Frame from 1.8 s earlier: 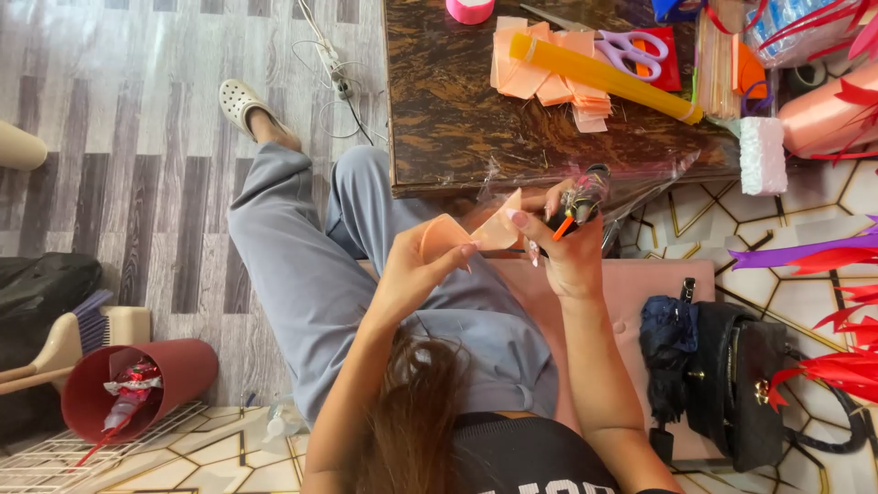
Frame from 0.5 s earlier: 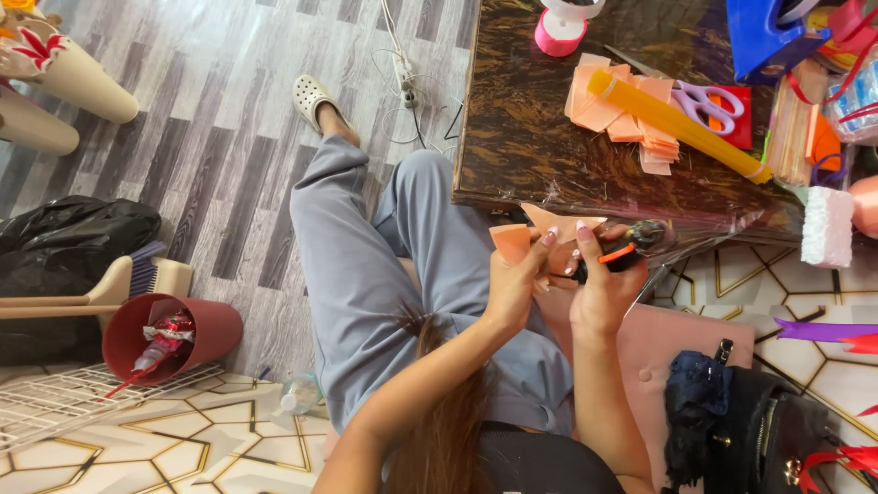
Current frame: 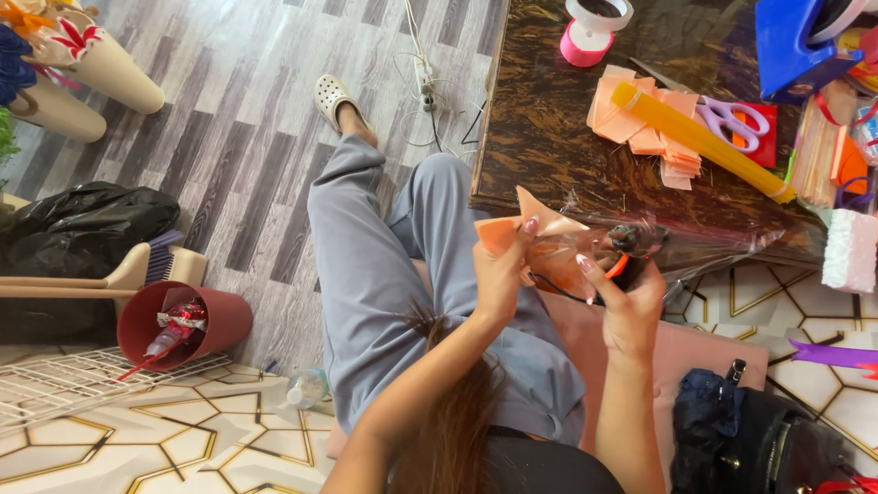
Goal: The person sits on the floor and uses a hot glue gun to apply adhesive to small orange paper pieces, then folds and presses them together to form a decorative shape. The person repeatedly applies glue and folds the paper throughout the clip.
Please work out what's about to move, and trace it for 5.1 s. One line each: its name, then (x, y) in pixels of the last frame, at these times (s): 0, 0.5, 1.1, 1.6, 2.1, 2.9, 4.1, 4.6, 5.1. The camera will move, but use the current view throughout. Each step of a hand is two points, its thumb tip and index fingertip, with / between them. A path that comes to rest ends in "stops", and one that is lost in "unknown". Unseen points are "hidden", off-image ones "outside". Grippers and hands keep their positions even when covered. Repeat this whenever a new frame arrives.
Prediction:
black and orange hot glue gun: (630, 252) (664, 252) (669, 239) (647, 244) (646, 244) (644, 244) (657, 235) (650, 206) (603, 152)
peach paper piece: (545, 218) (540, 217) (546, 225) (542, 229) (547, 230) (550, 233) (557, 237) (558, 242) (552, 236)
left hand: (538, 223)/(530, 236) (530, 222)/(516, 248) (537, 227)/(527, 238) (530, 226)/(520, 235) (536, 231)/(527, 243) (538, 234)/(533, 238) (546, 239)/(539, 243) (548, 244)/(535, 253) (546, 234)/(525, 255)
right hand: (582, 258)/(612, 256) (620, 259)/(647, 265) (640, 250)/(666, 265) (628, 259)/(654, 266) (634, 262)/(655, 265) (629, 263)/(656, 261) (634, 252)/(665, 254) (613, 224)/(655, 225) (597, 187)/(622, 161)

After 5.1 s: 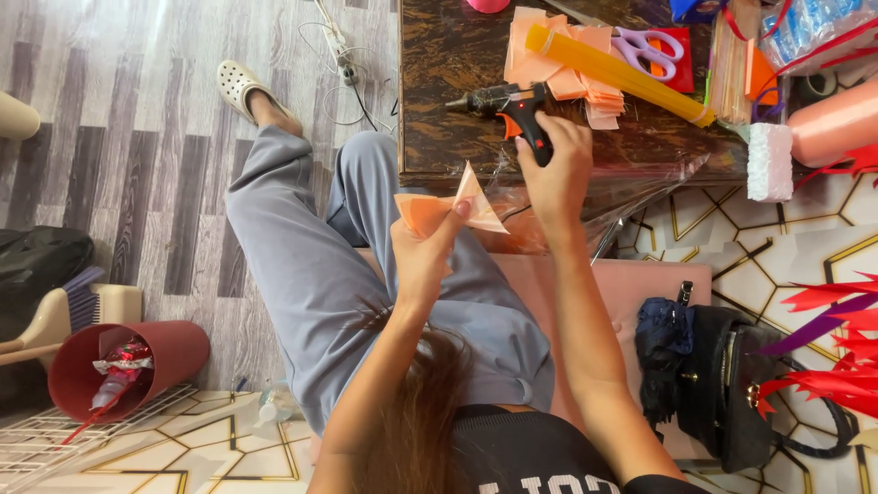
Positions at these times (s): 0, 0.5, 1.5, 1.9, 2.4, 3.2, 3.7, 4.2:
peach paper piece: (476, 203) (475, 203) (482, 201) (484, 202) (493, 211) (509, 208) (509, 208) (486, 216)
stack of peach paper strips: (423, 213) (421, 212) (434, 214) (435, 221) (440, 225) (450, 231) (445, 219) (445, 207)
left hand: (469, 202)/(454, 228) (468, 199)/(453, 225) (489, 209)/(456, 254) (493, 222)/(462, 258) (498, 229)/(467, 256) (507, 233)/(495, 244) (495, 225)/(485, 219) (493, 207)/(478, 224)
right hand: (518, 144)/(537, 113) (543, 165)/(556, 144) (494, 236)/(502, 229) (499, 228)/(512, 219) (500, 236)/(509, 217) (509, 231)/(516, 224) (506, 231)/(521, 235) (514, 208)/(502, 204)

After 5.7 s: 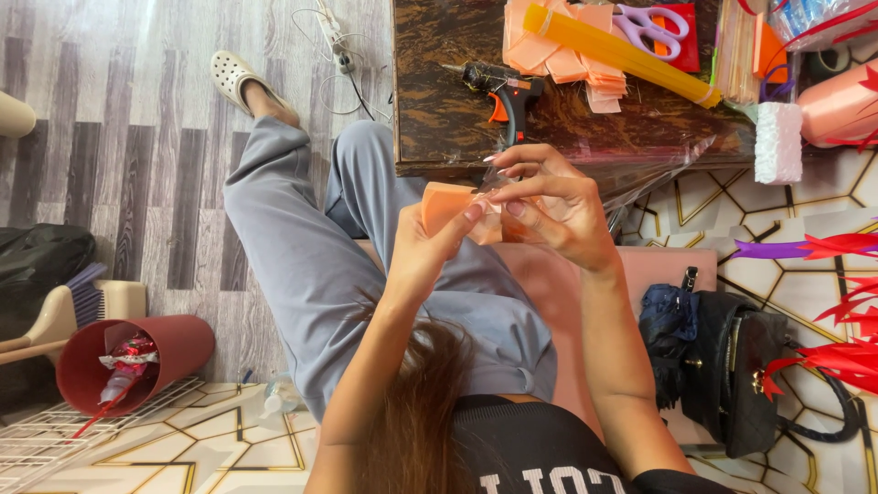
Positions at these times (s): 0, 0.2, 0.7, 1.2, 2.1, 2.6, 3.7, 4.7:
peach paper piece: (486, 220) (486, 221) (482, 216) (485, 219) (504, 222) (591, 207) (572, 208) (572, 208)
stack of peach paper strips: (443, 206) (444, 206) (440, 208) (443, 209) (450, 208) (406, 220) (229, 263) (269, 260)
left hand: (482, 207)/(469, 231) (491, 205)/(478, 220) (488, 208)/(483, 210) (488, 209)/(485, 210) (492, 208)/(491, 207) (403, 196)/(432, 180) (217, 246)/(231, 224) (262, 238)/(279, 224)
right hand: (504, 204)/(492, 196) (504, 204)/(491, 197) (510, 201)/(497, 199) (497, 204)/(494, 208) (514, 206)/(512, 203) (599, 198)/(607, 201) (579, 216)/(596, 187) (672, 288)/(675, 287)

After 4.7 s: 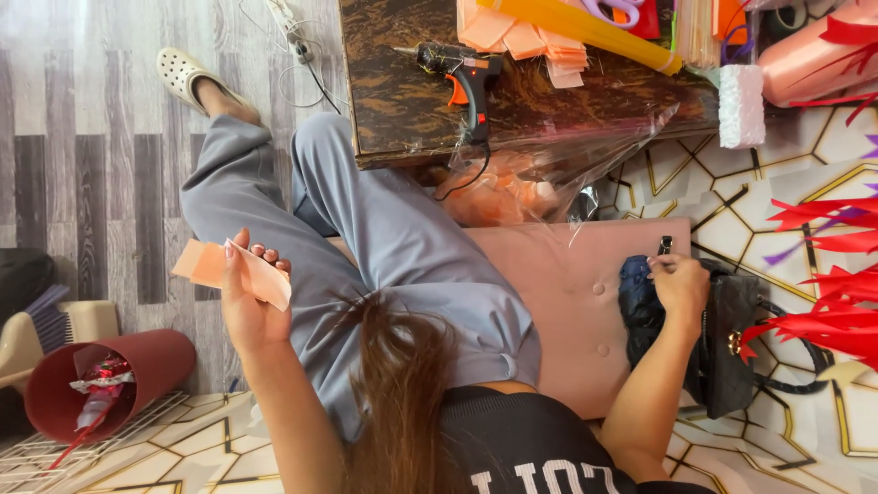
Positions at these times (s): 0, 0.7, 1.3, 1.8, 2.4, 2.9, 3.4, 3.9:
stack of peach paper strips: (233, 273) (298, 262) (345, 226) (357, 208) (344, 226) (357, 229) (366, 224) (320, 230)
peach paper piece: hidden hidden hidden (400, 214) (418, 199) (425, 202) (408, 208) (381, 200)
left hand: (222, 251)/(240, 234) (280, 241)/(316, 229) (346, 203)/(370, 192) (362, 192)/(385, 190) (377, 215)/(388, 187) (403, 228)/(398, 182) (418, 210)/(403, 208) (367, 195)/(360, 226)
right hand: (649, 263)/(653, 261) (530, 174)/(534, 160) (375, 264)/(387, 237) (418, 216)/(419, 215) (430, 191)/(441, 210) (429, 189)/(438, 207) (422, 203)/(438, 215) (432, 103)/(485, 89)

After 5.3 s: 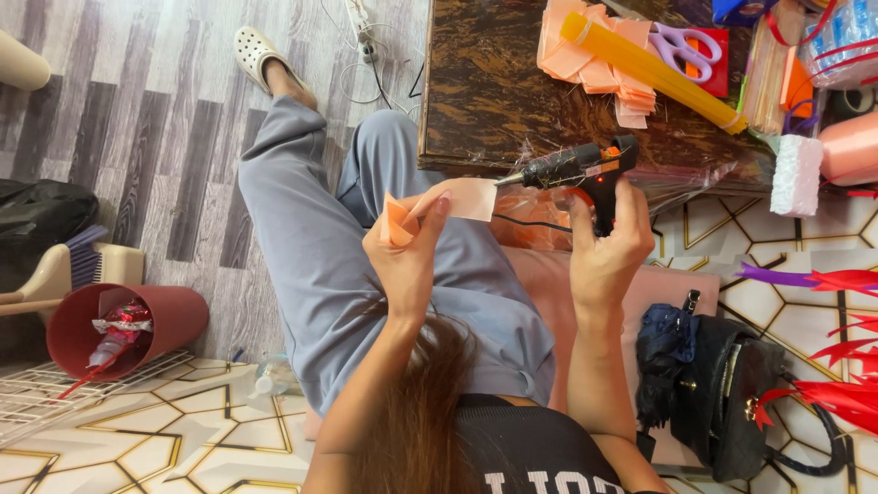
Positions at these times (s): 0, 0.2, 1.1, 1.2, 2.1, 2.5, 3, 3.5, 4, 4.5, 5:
black and orange hot glue gun: (583, 170) (582, 169) (590, 167) (606, 161) (563, 159) (564, 161) (566, 163) (564, 160) (564, 112) (549, 103) (549, 103)
stack of peach paper strips: (398, 222) (397, 224) (405, 231) (407, 226) (436, 236) (442, 236) (443, 235) (447, 233) (435, 227) (419, 217) (445, 228)
peach paper piece: (462, 199) (462, 198) (475, 212) (475, 215) (494, 232) (496, 233) (496, 233) (497, 231) (500, 238) (488, 228) (506, 250)
left hand: (449, 201)/(443, 208) (450, 203)/(443, 203) (442, 205)/(444, 242) (441, 200)/(441, 244) (473, 211)/(453, 259) (477, 214)/(455, 261) (475, 213)/(461, 257) (477, 215)/(464, 256) (489, 218)/(463, 257) (470, 208)/(449, 243) (501, 224)/(474, 258)
right hand: (565, 189)/(603, 174) (563, 189)/(606, 173) (572, 185)/(615, 174) (582, 184)/(615, 171) (550, 177)/(580, 162) (550, 181)/(585, 158) (555, 182)/(592, 162) (562, 184)/(597, 161) (546, 144)/(585, 122) (556, 133)/(579, 121) (501, 223)/(500, 207)

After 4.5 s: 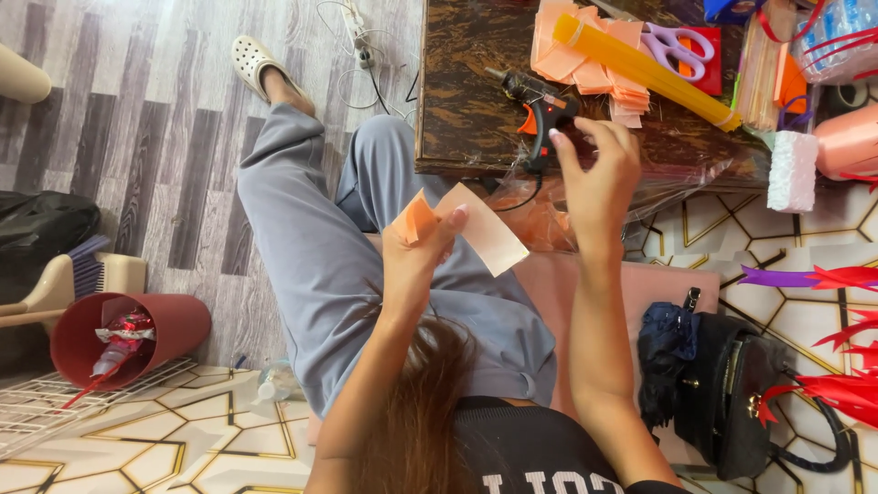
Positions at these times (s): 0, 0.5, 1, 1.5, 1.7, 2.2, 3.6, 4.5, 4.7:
stack of peach paper strips: (416, 220) (442, 230) (432, 223) (429, 226) (432, 225) (445, 220) (444, 226) (438, 231) (444, 237)
peach paper piece: (484, 229) (502, 251) (498, 254) (494, 257) (491, 262) (490, 261) (502, 222) (494, 208) (500, 202)
left hand: (465, 210)/(446, 244) (497, 225)/(471, 259) (467, 218)/(467, 242) (463, 214)/(460, 252) (469, 212)/(457, 259) (479, 209)/(460, 258) (482, 211)/(483, 242) (485, 228)/(484, 234) (492, 230)/(491, 242)
right hand: (550, 135)/(572, 123) (496, 224)/(496, 209) (492, 230)/(486, 221) (485, 235)/(477, 230) (487, 242)/(479, 238) (492, 251)/(487, 240) (513, 224)/(532, 191) (497, 244)/(501, 223) (494, 237)/(500, 224)

